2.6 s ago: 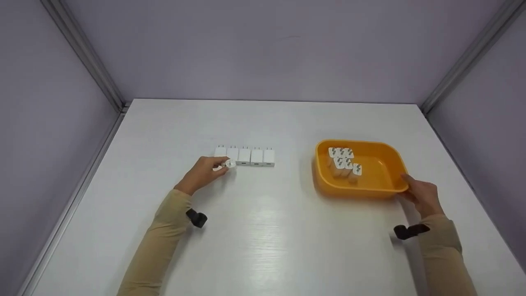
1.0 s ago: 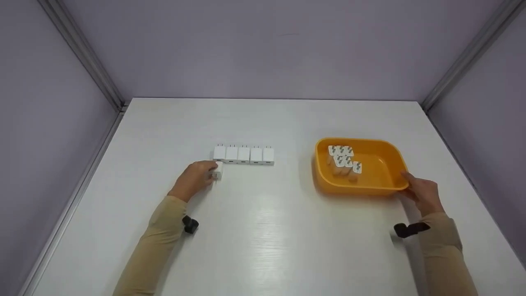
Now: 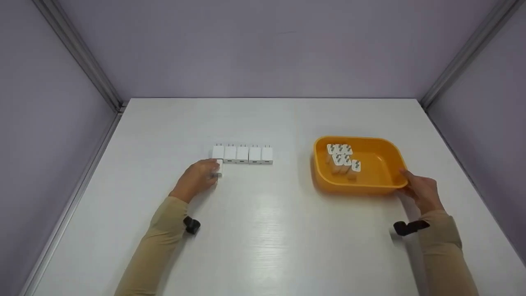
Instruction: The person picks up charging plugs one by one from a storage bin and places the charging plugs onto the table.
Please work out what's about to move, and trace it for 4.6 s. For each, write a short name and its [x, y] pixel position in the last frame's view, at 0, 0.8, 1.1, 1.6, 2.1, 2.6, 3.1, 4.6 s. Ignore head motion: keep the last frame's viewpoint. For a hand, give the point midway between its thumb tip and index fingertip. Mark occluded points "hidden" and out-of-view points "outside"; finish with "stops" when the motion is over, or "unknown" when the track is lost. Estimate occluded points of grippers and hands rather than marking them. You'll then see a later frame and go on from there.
left hand: [219, 171] [254, 168] [274, 170] [304, 173] [328, 166] [337, 164] [344, 162] [335, 163]

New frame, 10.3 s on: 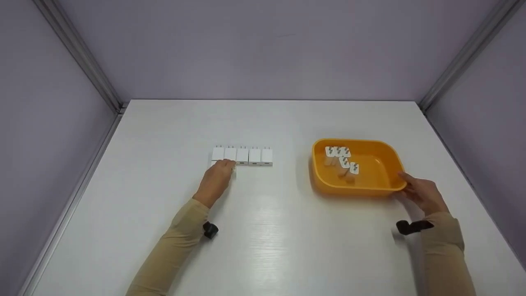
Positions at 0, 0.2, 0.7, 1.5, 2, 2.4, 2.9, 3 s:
left hand: [232, 165] [232, 165] [231, 168] [231, 169] [239, 174] [256, 177] [276, 181] [279, 181]

